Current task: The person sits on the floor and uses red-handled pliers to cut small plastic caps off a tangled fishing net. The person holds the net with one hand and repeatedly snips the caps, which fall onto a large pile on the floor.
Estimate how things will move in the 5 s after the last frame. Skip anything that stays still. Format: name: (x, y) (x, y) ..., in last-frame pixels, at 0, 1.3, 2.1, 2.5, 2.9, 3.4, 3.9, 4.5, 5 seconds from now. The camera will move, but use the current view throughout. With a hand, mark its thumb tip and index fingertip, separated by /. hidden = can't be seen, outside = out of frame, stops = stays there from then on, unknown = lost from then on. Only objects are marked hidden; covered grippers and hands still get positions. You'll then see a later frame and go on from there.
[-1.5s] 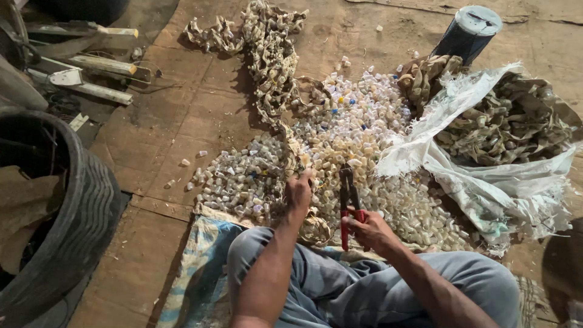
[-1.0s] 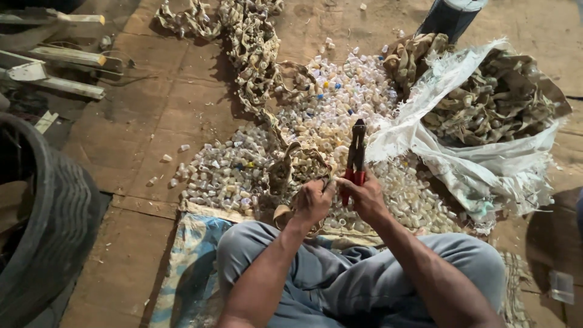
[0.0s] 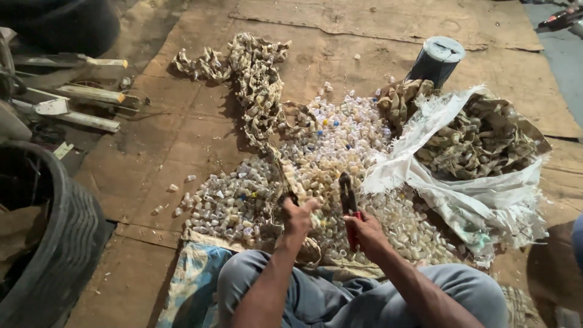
red-handled pliers: (350, 209) (327, 226) (331, 223) (333, 223) (331, 225) (331, 224) (337, 219) (342, 222) (330, 225)
left hand: (316, 201)/(303, 204) (304, 191)/(299, 197) (309, 196)/(293, 183) (306, 196)/(289, 181) (308, 197)/(304, 191) (311, 198)/(302, 190) (306, 191)/(292, 181) (299, 194)/(279, 191) (303, 189)/(279, 184)
right hand: (345, 219)/(347, 223) (329, 249)/(330, 249) (342, 247)/(335, 240) (346, 239)/(341, 230) (336, 246)/(339, 245) (330, 239)/(338, 248) (344, 229)/(350, 233) (338, 230)/(347, 242) (333, 244)/(332, 244)

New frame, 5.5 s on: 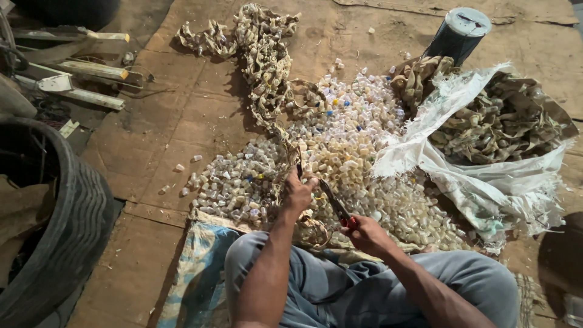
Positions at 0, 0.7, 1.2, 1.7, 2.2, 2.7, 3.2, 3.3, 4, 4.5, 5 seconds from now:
red-handled pliers: (338, 207) (338, 208) (352, 206) (351, 197) (366, 174) (369, 175) (353, 207) (351, 207) (344, 203) stops
tangled beige net strip with caps: (290, 149) (289, 148) (285, 149) (293, 150) (296, 164) (297, 169) (292, 154) stops
left hand: (316, 181)/(293, 167) (318, 179)/(293, 168) (305, 175)/(290, 168) (319, 175)/(310, 172) (336, 190)/(334, 196) (339, 199)/(316, 183) (325, 182)/(301, 177) (321, 181)/(299, 175) (312, 176)/(301, 172) (313, 180)/(307, 177) (315, 178)/(311, 176)
right hand: (344, 229)/(345, 229) (346, 224)/(341, 221) (348, 213)/(352, 226) (348, 210)/(343, 211) (351, 191)/(357, 188) (353, 192)/(359, 184) (350, 213)/(353, 217) (348, 220)/(348, 220) (351, 227)/(342, 200) (356, 236)/(343, 200) (361, 236)/(346, 199)

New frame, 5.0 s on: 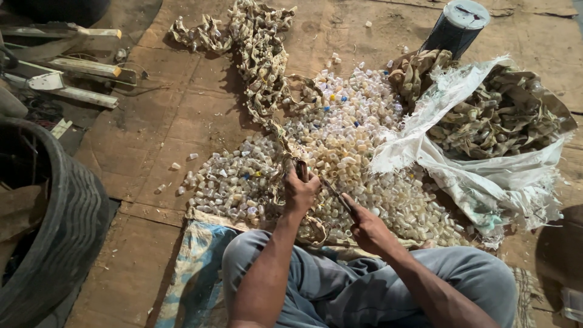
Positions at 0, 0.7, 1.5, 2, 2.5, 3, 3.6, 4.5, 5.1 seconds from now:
red-handled pliers: (343, 202) (341, 199) (351, 198) (366, 185) (360, 180) (363, 177) (357, 205) (345, 203) (336, 208)
tangled beige net strip with caps: (288, 149) (289, 151) (290, 153) (295, 162) (296, 171) (295, 170) (291, 159) stops
left hand: (314, 175)/(310, 173) (319, 176)/(308, 168) (311, 172)/(315, 174) (320, 178)/(325, 185) (334, 195)/(338, 194) (331, 190)/(331, 188) (322, 182)/(322, 182) (311, 176)/(311, 172) (314, 179)/(315, 174)
right hand: (360, 234)/(345, 197) (347, 217)/(337, 209) (348, 209)/(344, 207) (355, 207)/(351, 186) (346, 196)/(348, 193) (348, 191)/(352, 184) (353, 204)/(357, 202) (347, 225)/(338, 219) (341, 231)/(336, 225)

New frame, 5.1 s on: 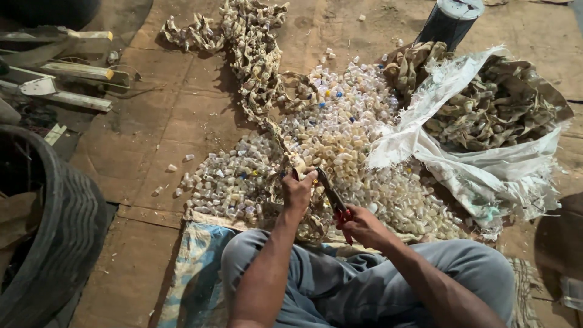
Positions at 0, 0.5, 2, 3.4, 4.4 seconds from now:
red-handled pliers: (335, 201) (336, 196) (356, 170) (366, 178) (330, 201)
tangled beige net strip with caps: (288, 152) (288, 151) (293, 164) (287, 155) (285, 154)
left hand: (313, 173)/(314, 169) (316, 175)/(314, 175) (336, 195)/(333, 194) (309, 173)/(300, 186) (307, 174)/(299, 181)
right hand: (341, 225)/(336, 219) (334, 213)/(340, 219) (343, 186)/(349, 182) (366, 198)/(362, 184) (342, 234)/(332, 202)

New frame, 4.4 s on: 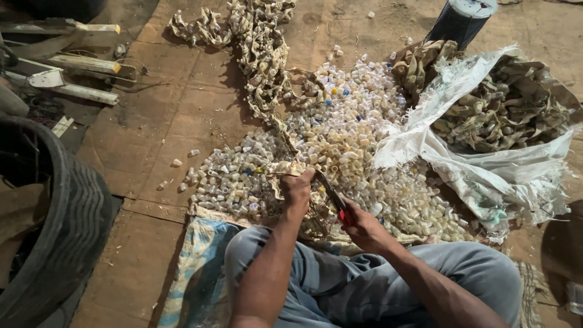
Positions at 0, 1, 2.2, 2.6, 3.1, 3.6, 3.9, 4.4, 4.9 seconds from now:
red-handled pliers: (335, 199) (346, 202) (363, 170) (357, 196) (359, 184) (340, 202) (341, 203) (344, 202) (349, 193)
left hand: (312, 171)/(304, 179) (313, 175)/(313, 175) (336, 187)/(335, 187) (319, 175)/(321, 175) (316, 174)/(313, 174) (315, 172)/(314, 175) (319, 174)/(320, 172) (307, 181)/(312, 192) (320, 174)/(320, 178)
right hand: (347, 233)/(337, 200) (342, 210)/(348, 221) (351, 182)/(355, 178) (352, 201)/(353, 201) (359, 199)/(353, 191) (348, 232)/(340, 217) (346, 230)/(341, 216) (343, 225)/(348, 217) (352, 202)/(362, 203)

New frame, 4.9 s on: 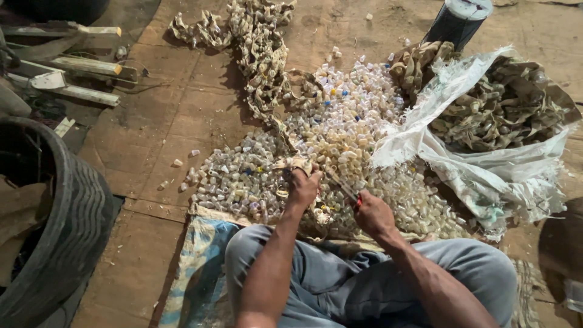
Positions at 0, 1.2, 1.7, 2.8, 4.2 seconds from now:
red-handled pliers: (348, 191) (347, 200) (348, 178) (342, 160) (337, 192)
left hand: (319, 173)/(319, 177) (299, 161)/(300, 167) (313, 167)/(314, 176) (323, 187)/(325, 183) (313, 164)/(313, 163)
right hand: (350, 201)/(360, 202) (342, 219)/(346, 224) (344, 196)/(344, 191) (341, 179)/(341, 161) (347, 215)/(343, 214)

